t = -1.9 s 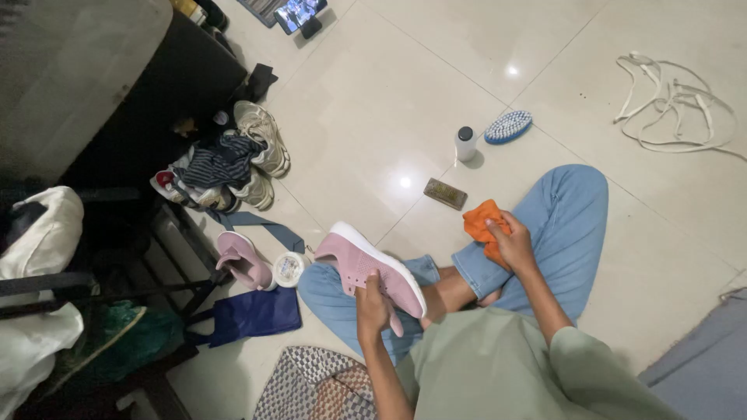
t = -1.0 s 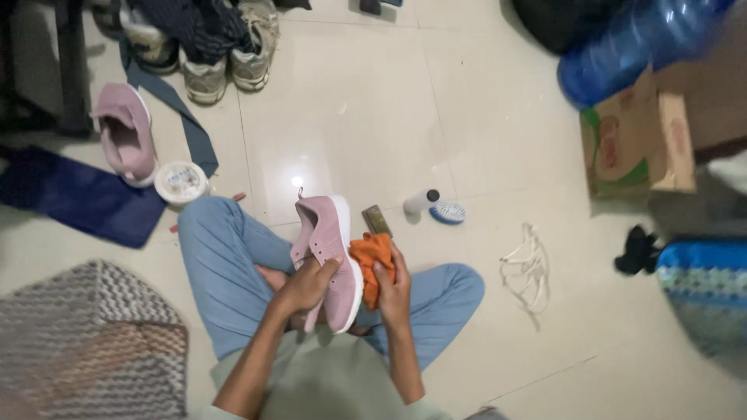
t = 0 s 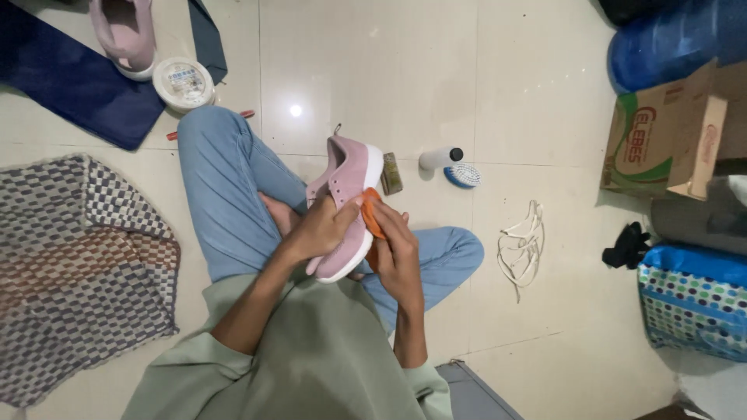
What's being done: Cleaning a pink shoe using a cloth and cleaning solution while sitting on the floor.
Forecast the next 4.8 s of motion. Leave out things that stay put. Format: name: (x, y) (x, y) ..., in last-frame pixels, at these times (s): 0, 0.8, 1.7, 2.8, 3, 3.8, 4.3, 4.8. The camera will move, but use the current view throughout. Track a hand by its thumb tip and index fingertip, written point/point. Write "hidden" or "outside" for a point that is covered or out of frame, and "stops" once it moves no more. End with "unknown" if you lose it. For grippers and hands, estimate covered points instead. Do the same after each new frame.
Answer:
pink sneaker with white sole: (347, 204) (332, 186) (356, 211) (359, 203) (345, 195) (338, 200) (350, 209) (371, 230)
orange cloth: (372, 212) (336, 272) (379, 177) (400, 201) (370, 229) (368, 231) (369, 257) (404, 253)
left hand: (361, 205)/(355, 223) (317, 157)/(331, 180) (371, 182)/(381, 186) (358, 216)/(368, 197) (349, 202)/(358, 189) (331, 157)/(327, 170) (342, 178)/(362, 185) (377, 217)/(378, 221)
right hand: (383, 232)/(367, 206) (341, 292)/(328, 277) (389, 180)/(385, 163) (424, 201)/(417, 181) (389, 221)/(373, 201) (362, 232)/(356, 232) (393, 235)/(408, 216) (419, 244)/(426, 226)

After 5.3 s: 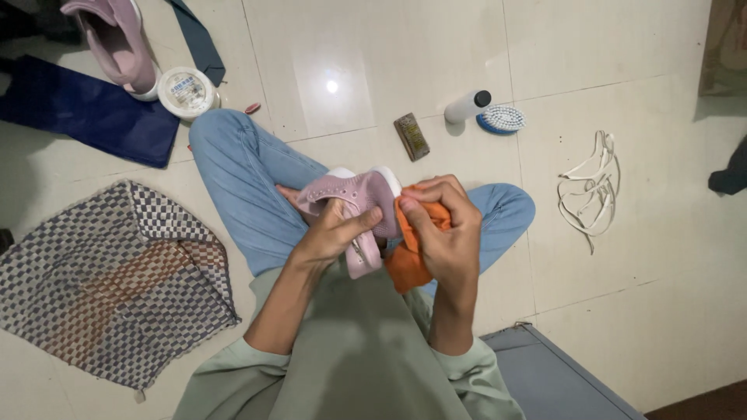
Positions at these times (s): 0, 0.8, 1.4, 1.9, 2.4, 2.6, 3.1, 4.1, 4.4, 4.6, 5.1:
pink sneaker with white sole: (360, 205) (370, 224) (309, 173) (336, 140) (343, 139) (343, 133) (344, 134) (322, 140) (342, 151) (337, 144) (333, 143)
orange cloth: (414, 239) (417, 226) (383, 224) (392, 224) (455, 154) (463, 163) (463, 163) (379, 157) (353, 201) (372, 205) (474, 151)
rectangular wooden brush: (411, 136) (411, 136) (411, 136) (411, 136) (411, 136) (411, 136) (403, 140) (403, 150) stops
left hand: (389, 212)/(388, 185) (371, 229)/(377, 200) (235, 151)/(295, 128) (364, 191)/(347, 180) (354, 144)/(344, 129) (352, 131)/(335, 123) (351, 134)/(348, 126) (373, 144)/(362, 136) (344, 133)/(333, 127) (330, 126)/(323, 120) (347, 122)/(326, 116)
right hand: (399, 201)/(405, 192) (406, 172)/(408, 171) (363, 232)/(368, 184) (407, 183)/(394, 178) (439, 162)/(469, 144) (405, 160)/(432, 131) (403, 154)/(424, 143) (392, 160)/(384, 140) (355, 210)/(354, 201) (384, 206)/(381, 199) (440, 170)/(462, 148)

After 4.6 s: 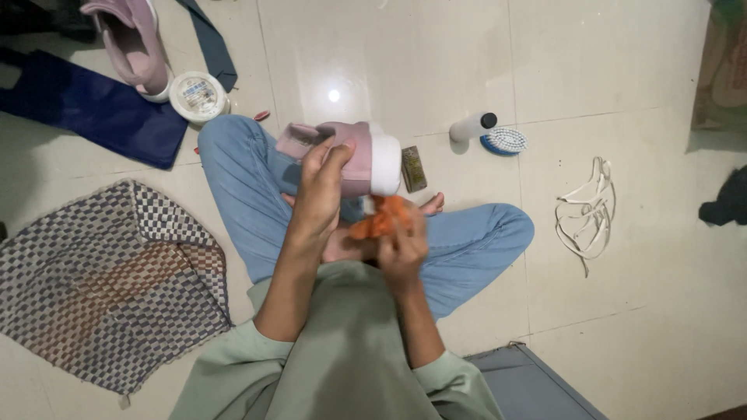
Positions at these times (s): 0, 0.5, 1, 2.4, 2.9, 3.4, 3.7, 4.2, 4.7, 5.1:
pink sneaker with white sole: (350, 156) (346, 155) (373, 166) (354, 143) (351, 139) (341, 129) (338, 133) (360, 138) (354, 139) (350, 141)
orange cloth: (383, 219) (489, 174) stops
rectangular wooden brush: (413, 169) (413, 169) hidden (429, 178) (436, 158) (419, 178) (416, 175) (413, 162) (405, 179) (397, 203)
left hand: (347, 139)/(337, 132) (363, 136)/(339, 128) (368, 136)/(374, 137) (376, 163)/(377, 163) (399, 175)/(391, 191) (392, 174)/(383, 188) (383, 171)/(372, 187) (386, 189)/(367, 201) (373, 185)/(359, 196) (369, 171)/(354, 189)
right hand: (391, 220)/(389, 213) (444, 187)/(466, 167) (404, 179)/(420, 170) (408, 205)/(448, 170) (418, 181)/(455, 140) (403, 201)/(439, 157) (407, 197)/(434, 152) (416, 183)/(427, 140) (406, 204)/(417, 162) (395, 230)/(408, 186)

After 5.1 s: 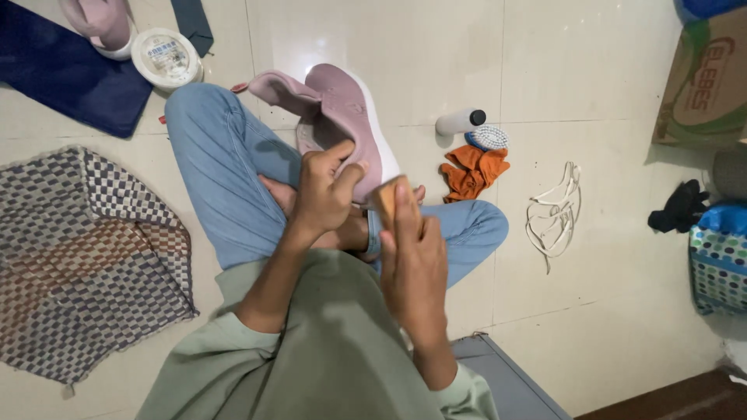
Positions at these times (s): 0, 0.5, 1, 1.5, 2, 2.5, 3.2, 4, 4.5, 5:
pink sneaker with white sole: (344, 131) (342, 134) (370, 166) (370, 168) (358, 164) (361, 175) (320, 147) (370, 159) (386, 169) (382, 190)
orange cloth: (474, 171) (474, 171) (474, 171) (474, 171) (474, 171) (474, 171) (474, 171) (477, 160) (456, 210) (537, 213)
rectangular wooden brush: (392, 202) (447, 169) (388, 209) (375, 262) (339, 317) (357, 319) (406, 174) (426, 157) stops
left hand: (362, 165)/(346, 183) (356, 157)/(353, 144) (368, 155)/(372, 161) (347, 148)/(353, 151) (328, 138)/(339, 141) (329, 151)/(347, 154) (337, 146)/(333, 139) (344, 145)/(356, 168) (379, 161)/(376, 190) (388, 195)/(383, 198)
right hand: (385, 228)/(403, 184) (398, 191)/(438, 156) (383, 205)/(417, 183) (389, 214)/(418, 195) (387, 215)/(409, 194) (388, 216)/(407, 211) (411, 164)/(406, 168) (459, 168)/(468, 171) (390, 203)/(405, 195) (385, 193)/(455, 197)

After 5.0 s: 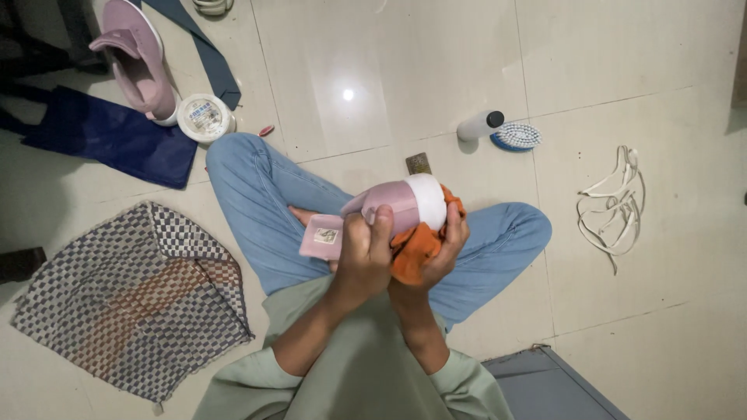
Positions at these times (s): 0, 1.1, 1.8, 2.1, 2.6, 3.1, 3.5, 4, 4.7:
pink sneaker with white sole: (388, 210) (368, 223) (372, 227) (372, 227) (369, 224) (365, 220) (363, 217) (344, 197) (349, 204)
orange cloth: (420, 245) (433, 216) (446, 220) (444, 222) (444, 220) (425, 208) (407, 215) (376, 245) (380, 248)
left hand: (393, 214)/(391, 217) (389, 249)/(359, 257) (379, 241)/(356, 253) (378, 240)/(356, 253) (372, 231)/(355, 245) (378, 234)/(355, 242) (376, 228)/(353, 238) (380, 219)/(356, 239) (364, 209)/(353, 240)
right hand: (387, 214)/(457, 209) (451, 190)/(436, 179) (478, 196)/(441, 209) (484, 200)/(428, 205) (476, 203)/(441, 201) (464, 210)/(438, 185) (417, 228)/(418, 195) (386, 237)/(390, 238) (378, 263)/(363, 266)

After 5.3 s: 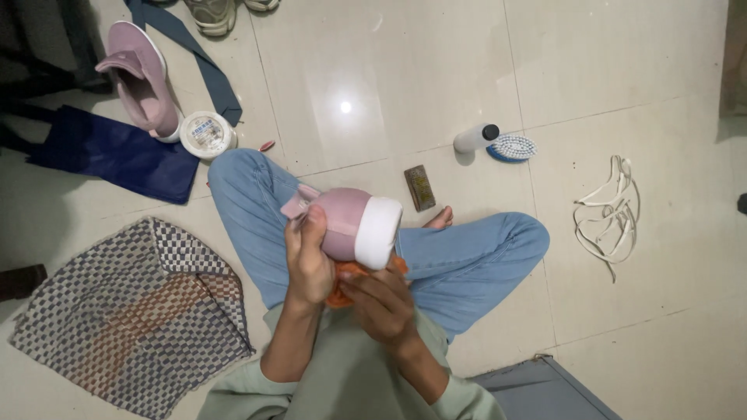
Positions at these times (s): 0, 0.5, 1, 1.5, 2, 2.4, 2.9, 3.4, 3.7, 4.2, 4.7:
pink sneaker with white sole: (350, 224) (361, 228) (321, 212) (320, 208) (331, 217) (349, 227) (361, 237) (340, 207) (338, 218) (347, 225) (322, 207)
orange cloth: (360, 278) (470, 322) (363, 255) (393, 251) (399, 236) (416, 226) (410, 238) (372, 258) (349, 266) (354, 274) (342, 264)
left hand: (320, 209)/(350, 208) (352, 228)/(342, 249) (354, 227)/(346, 253) (384, 252)/(361, 267) (377, 254)/(358, 276) (372, 259)/(357, 276) (371, 256)/(353, 268) (372, 240)/(361, 262) (350, 221)/(341, 251) (347, 214)/(351, 247) (267, 180)/(291, 189)
right hand: (348, 286)/(337, 286) (499, 335)/(529, 328) (361, 277)/(373, 239) (398, 253)/(409, 234) (408, 228)/(413, 225) (417, 212)/(423, 203) (433, 247)/(409, 218) (387, 280)/(392, 267) (338, 296)/(350, 290) (361, 297)/(359, 296) (349, 272)/(347, 262)

